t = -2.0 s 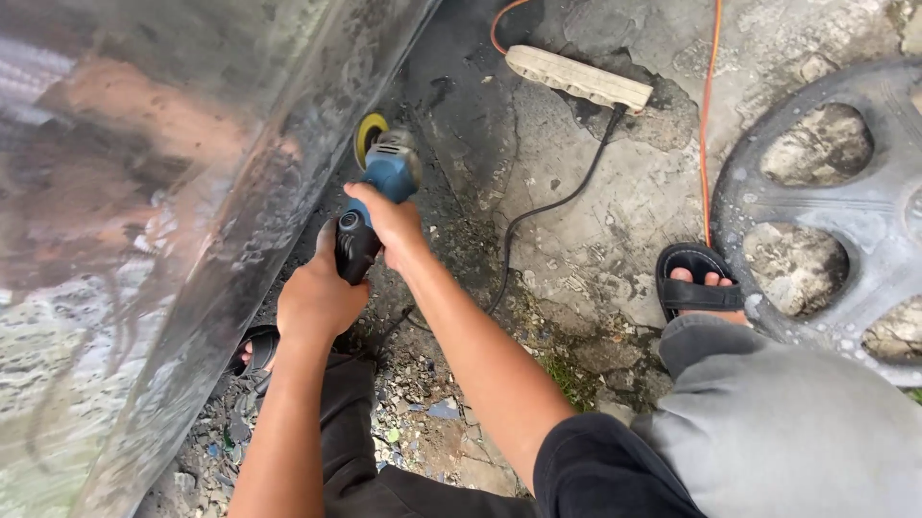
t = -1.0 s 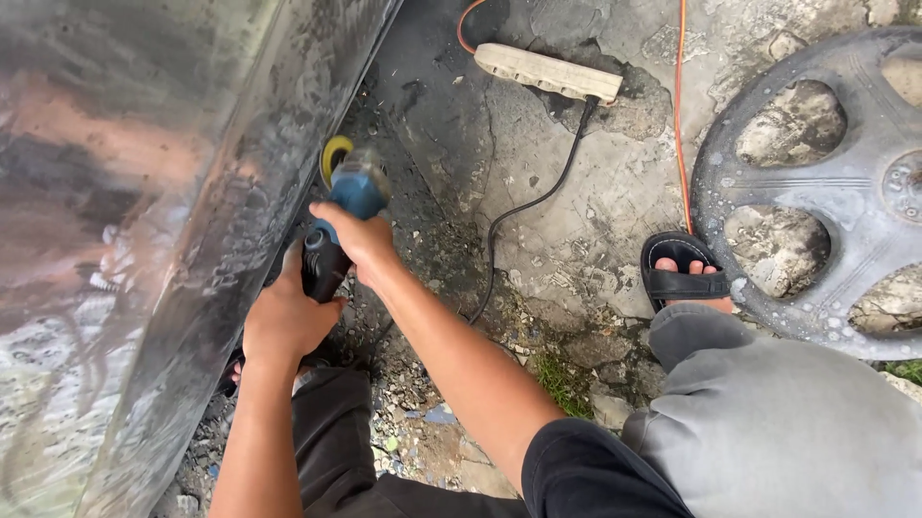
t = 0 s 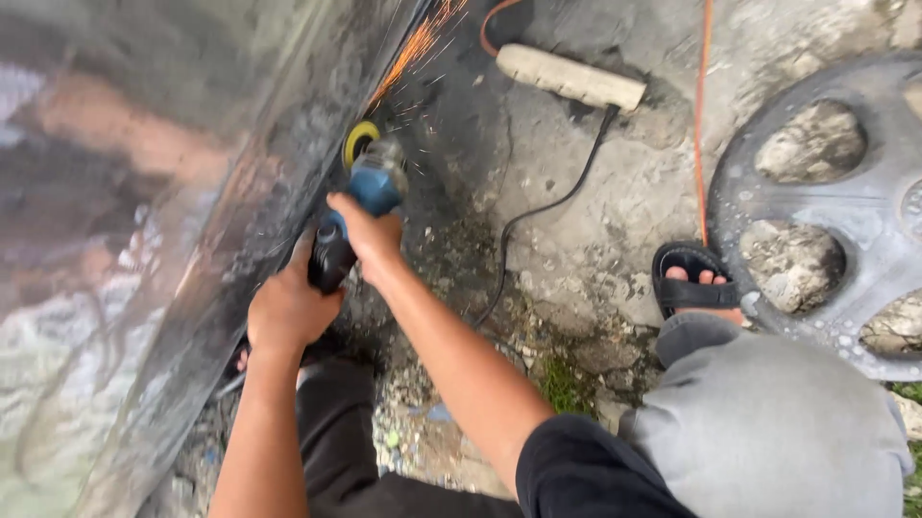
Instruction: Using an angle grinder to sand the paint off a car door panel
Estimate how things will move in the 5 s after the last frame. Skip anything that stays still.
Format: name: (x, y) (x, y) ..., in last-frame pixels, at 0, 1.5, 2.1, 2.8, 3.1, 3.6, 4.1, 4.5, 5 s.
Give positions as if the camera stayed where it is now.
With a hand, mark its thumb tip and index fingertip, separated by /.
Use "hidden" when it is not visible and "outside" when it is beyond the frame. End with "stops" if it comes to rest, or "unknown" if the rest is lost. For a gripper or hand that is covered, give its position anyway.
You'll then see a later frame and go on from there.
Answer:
blue angle grinder with yellow disc: (362, 200) (364, 197) (358, 215) (362, 203) (360, 202) (357, 211) (351, 224) (348, 231) (339, 240)
left hand: (345, 290)/(309, 235) (355, 288)/(316, 237) (347, 301)/(308, 242) (350, 294)/(314, 235) (348, 295)/(311, 235) (345, 304)/(306, 240) (346, 316)/(306, 253) (338, 326)/(300, 263) (330, 334)/(291, 267)
right hand: (324, 197)/(358, 213) (325, 199)/(359, 206) (318, 207)/(361, 220) (326, 199)/(363, 217) (325, 196)/(359, 214) (316, 203)/(355, 219) (312, 220)/(351, 234) (310, 227)/(346, 240) (297, 235)/(330, 244)

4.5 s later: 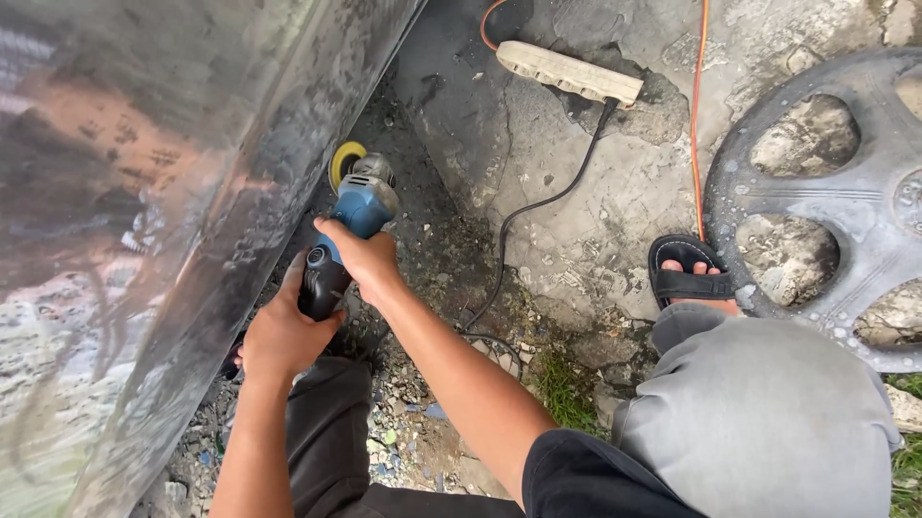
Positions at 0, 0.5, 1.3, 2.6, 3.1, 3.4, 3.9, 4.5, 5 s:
blue angle grinder with yellow disc: (350, 224) (341, 234) (346, 229) (345, 228) (357, 207) (356, 210) (351, 222) (333, 254) (327, 262)
left hand: (340, 319)/(302, 256) (332, 328)/(293, 260) (334, 319)/(298, 255) (329, 322)/(294, 255) (339, 303)/(304, 236) (344, 305)/(306, 239) (345, 313)/(305, 255) (330, 346)/(286, 285) (305, 361)/(272, 293)
right hand: (313, 219)/(348, 234) (301, 227)/(332, 238) (311, 220)/(345, 236) (314, 221)/(345, 239) (316, 199)/(353, 217) (319, 202)/(353, 219) (318, 218)/(355, 233) (301, 249)/(337, 268) (290, 246)/(332, 269)

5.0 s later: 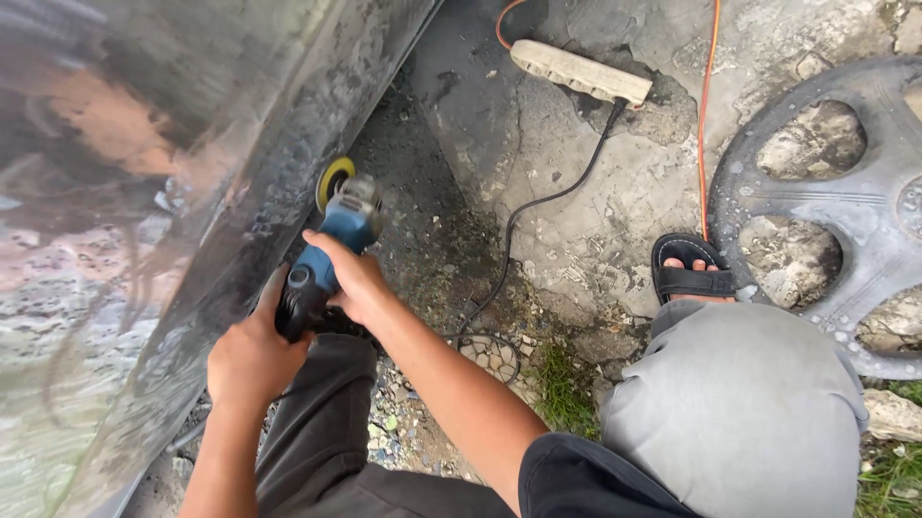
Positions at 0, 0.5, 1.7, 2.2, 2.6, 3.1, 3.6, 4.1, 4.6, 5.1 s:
blue angle grinder with yellow disc: (334, 245) (323, 241) (329, 245) (336, 239) (341, 227) (343, 232) (339, 231) (340, 235) (349, 225) (347, 221)
left hand: (309, 336)/(281, 271) (304, 329)/(275, 320) (304, 334)/(279, 335) (307, 328)/(286, 330) (316, 315)/(292, 318) (320, 318)/(290, 321) (317, 318)/(291, 320) (319, 325)/(289, 325) (327, 309)/(296, 312) (325, 307)/(293, 311)
right hand: (300, 226)/(339, 254) (274, 238)/(335, 237) (286, 238)/(329, 245) (294, 231)/(336, 239) (300, 216)/(350, 226) (306, 220)/(354, 232) (306, 220)/(349, 229) (305, 223)/(352, 237) (315, 212)/(360, 228) (313, 207)/(356, 224)

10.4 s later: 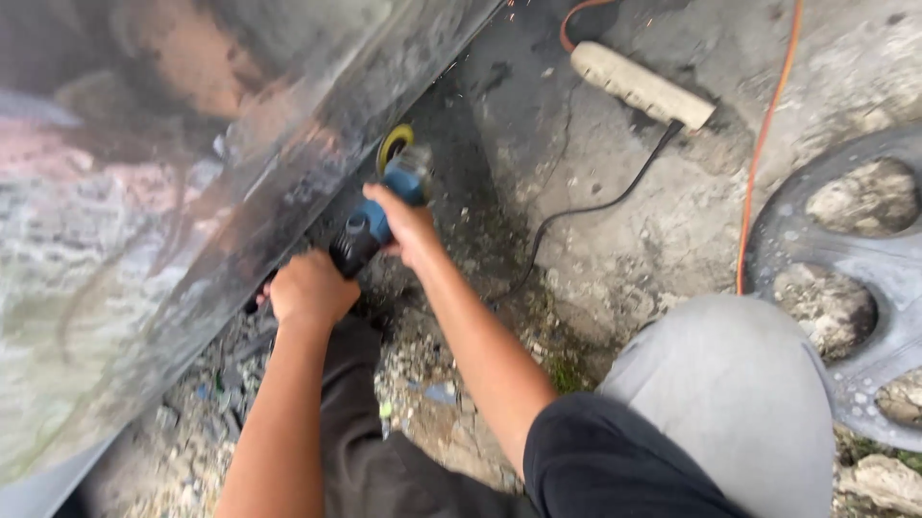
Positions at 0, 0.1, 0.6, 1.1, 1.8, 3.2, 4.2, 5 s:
blue angle grinder with yellow disc: (385, 200) (386, 204) (377, 213) (379, 206) (373, 213) (384, 206) (379, 216) (385, 248)
left hand: (350, 279)/(323, 282) (349, 286)/(320, 285) (342, 296)/(309, 294) (343, 294)/(312, 291) (347, 295)/(311, 295) (353, 283)/(316, 285) (349, 298)/(312, 296) (395, 358)/(369, 358)
right hand: (359, 182)/(393, 202) (361, 189)/(395, 211) (348, 197)/(381, 221) (354, 191)/(389, 211) (349, 198)/(389, 219) (363, 190)/(397, 214) (351, 199)/(388, 220) (362, 247)/(371, 245)

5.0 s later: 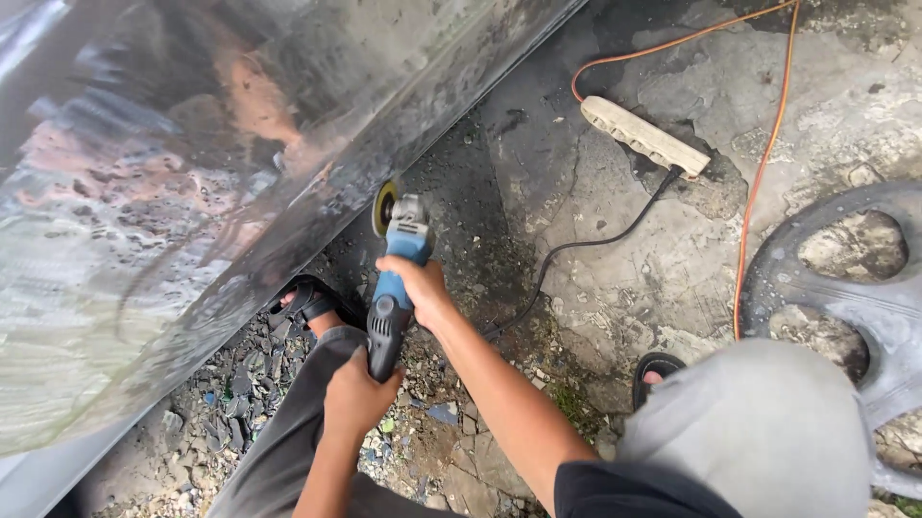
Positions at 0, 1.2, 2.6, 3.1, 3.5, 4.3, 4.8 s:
blue angle grinder with yellow disc: (401, 268) (421, 262) (423, 263) (423, 257) (419, 255) (393, 258) (394, 258)
left hand: (402, 371)/(377, 370) (429, 358)/(419, 357) (441, 366)/(430, 360) (430, 360)/(420, 355) (433, 354)/(393, 329) (375, 348)/(355, 330) (375, 349)/(355, 329)
right hand: (380, 264)/(388, 264) (386, 262)/(409, 258) (391, 267)/(417, 256) (386, 260)/(413, 251) (384, 255)/(416, 248) (362, 246)/(391, 244) (358, 249)/(388, 249)

